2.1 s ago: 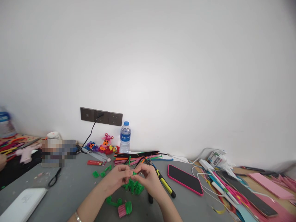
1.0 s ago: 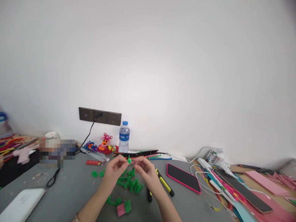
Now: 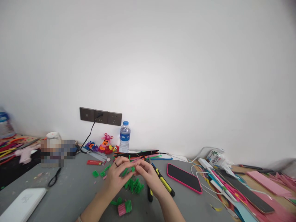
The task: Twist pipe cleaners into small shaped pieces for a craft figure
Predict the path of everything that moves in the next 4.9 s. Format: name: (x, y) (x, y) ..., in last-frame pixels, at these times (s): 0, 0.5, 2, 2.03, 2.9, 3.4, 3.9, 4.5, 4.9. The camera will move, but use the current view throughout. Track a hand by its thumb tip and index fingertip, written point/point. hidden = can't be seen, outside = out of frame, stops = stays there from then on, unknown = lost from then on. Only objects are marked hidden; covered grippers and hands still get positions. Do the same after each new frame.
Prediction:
small green pipe cleaner coil: (133, 169) (132, 171) hidden hidden hidden (133, 169) (133, 169) (140, 172) hidden
left hand: (132, 169)/(135, 165) (133, 170)/(136, 168) (134, 171)/(137, 170) (134, 171)/(137, 170) (134, 171)/(136, 171) (130, 168)/(135, 164) (131, 170)/(137, 166) (122, 157)/(122, 159) (113, 154)/(113, 156)
right hand: (136, 166)/(134, 169) (134, 169)/(136, 174) (133, 171)/(135, 174) (133, 171)/(135, 174) (132, 173)/(134, 174) (134, 171)/(133, 167) (133, 169)/(134, 170) (145, 176)/(141, 173) (146, 178)/(140, 175)

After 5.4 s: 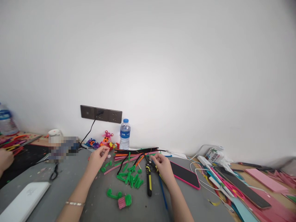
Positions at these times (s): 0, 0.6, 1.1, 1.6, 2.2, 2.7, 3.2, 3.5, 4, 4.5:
short green pipe cleaner piece: hidden hidden hidden (130, 172) (130, 164) (131, 163) (131, 164) (131, 163) (131, 163) (128, 160)
left hand: (109, 151)/(109, 152) (108, 153)/(108, 154) (120, 160)/(117, 165) (128, 172)/(129, 170) (129, 166)/(131, 165) (130, 164)/(131, 163) (130, 164)/(130, 165) (130, 163)/(131, 164) (129, 162)/(129, 163) (125, 158)/(125, 157)
right hand: (151, 156)/(154, 163) (150, 154)/(149, 166) (142, 165)/(141, 168) (135, 171)/(130, 171) (133, 165)/(131, 166) (134, 163)/(133, 165) (135, 164)/(133, 165) (135, 164)/(133, 165) (133, 165)/(132, 166) (144, 156)/(142, 157)

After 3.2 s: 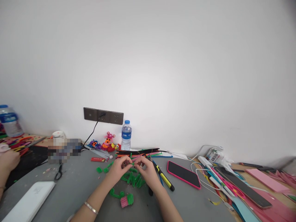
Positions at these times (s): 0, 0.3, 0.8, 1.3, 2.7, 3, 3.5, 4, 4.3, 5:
short green pipe cleaner piece: (133, 164) (133, 163) (133, 162) (130, 160) (133, 169) (133, 169) (133, 170) (132, 170) hidden hidden
long blue pipe cleaner: (161, 178) (161, 178) (161, 178) hidden hidden (161, 175) (162, 169) (166, 163) (169, 161) (171, 155)
left hand: (131, 164)/(131, 165) (131, 162)/(132, 164) (131, 162)/(131, 163) (127, 157)/(127, 157) (129, 168)/(134, 169) (129, 169)/(134, 170) (128, 169)/(134, 170) (126, 167)/(135, 169) (126, 161)/(132, 163) (130, 164)/(133, 161)
right hand: (136, 164)/(135, 165) (137, 164)/(135, 165) (135, 165)/(134, 166) (146, 156)/(144, 157) (153, 162)/(152, 161) (159, 158)/(156, 156) (162, 155)/(161, 154) (165, 152)/(160, 156) (167, 151)/(163, 155) (171, 149)/(167, 150)

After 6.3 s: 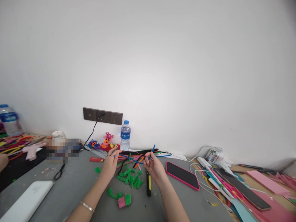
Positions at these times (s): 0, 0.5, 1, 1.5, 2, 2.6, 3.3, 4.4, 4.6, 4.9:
long blue pipe cleaner: (138, 162) (137, 162) (134, 177) (133, 193) (133, 194) (127, 199) (133, 196) (132, 198) (132, 198) (136, 192)
left hand: (118, 152)/(123, 151) (115, 149)/(121, 149) (124, 152)/(125, 159) (128, 156)/(126, 168) (129, 157)/(134, 155) (129, 158)/(137, 158) (133, 161)/(134, 162) (129, 158)/(132, 162) stops
right hand: (151, 151)/(147, 156) (150, 151)/(145, 154) (145, 153)/(139, 160) (131, 161)/(132, 168) (128, 161)/(130, 168) (126, 165)/(124, 168) (129, 164)/(131, 168) (129, 164)/(128, 169) (130, 164)/(132, 169) (132, 162)/(132, 167)

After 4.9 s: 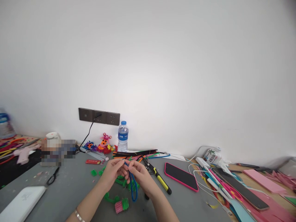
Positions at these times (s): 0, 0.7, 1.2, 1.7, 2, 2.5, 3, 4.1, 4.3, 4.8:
long blue pipe cleaner: (134, 196) (133, 192) (126, 168) (126, 165) (135, 156) (138, 158) (133, 172) (132, 168) (132, 165) (131, 162)
left hand: (126, 159)/(129, 163) (124, 159)/(127, 161) (116, 152)/(119, 153) (113, 149)/(113, 151) (116, 151)/(117, 153) (125, 158)/(127, 163) (132, 164)/(136, 172) (131, 168)/(125, 179) (130, 167)/(125, 177) (129, 165)/(132, 168)
right hand: (130, 165)/(130, 170) (126, 167)/(125, 181) (128, 169)/(131, 181) (130, 168)/(136, 181) (145, 153)/(146, 167) (148, 153)/(143, 154) (140, 156)/(137, 163) (138, 158)/(137, 164) (142, 157)/(141, 161) (148, 178)/(150, 165)

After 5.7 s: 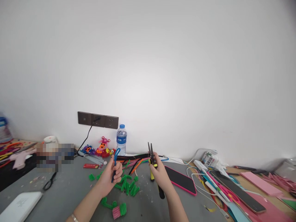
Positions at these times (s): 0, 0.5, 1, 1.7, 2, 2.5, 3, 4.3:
long blue pipe cleaner: (115, 160) (115, 163) (112, 162) (115, 162) (117, 165) (121, 165) (120, 165) (130, 167)
yellow and black pliers: (154, 165) (153, 165) (153, 166) (131, 184) (133, 181) (137, 177) (135, 180) (151, 185)
left hand: (115, 155)/(115, 171) (116, 155)/(115, 171) (113, 153)/(113, 171) (115, 156)/(118, 170) (115, 156)/(118, 174) (120, 162)/(116, 175) (119, 161)/(113, 174) (127, 172)/(130, 171)
right hand: (150, 164)/(149, 154) (147, 160)/(147, 163) (146, 161)/(147, 164) (132, 173)/(124, 198) (133, 169)/(125, 192) (136, 168)/(129, 187) (130, 172)/(133, 184) (146, 169)/(147, 171)

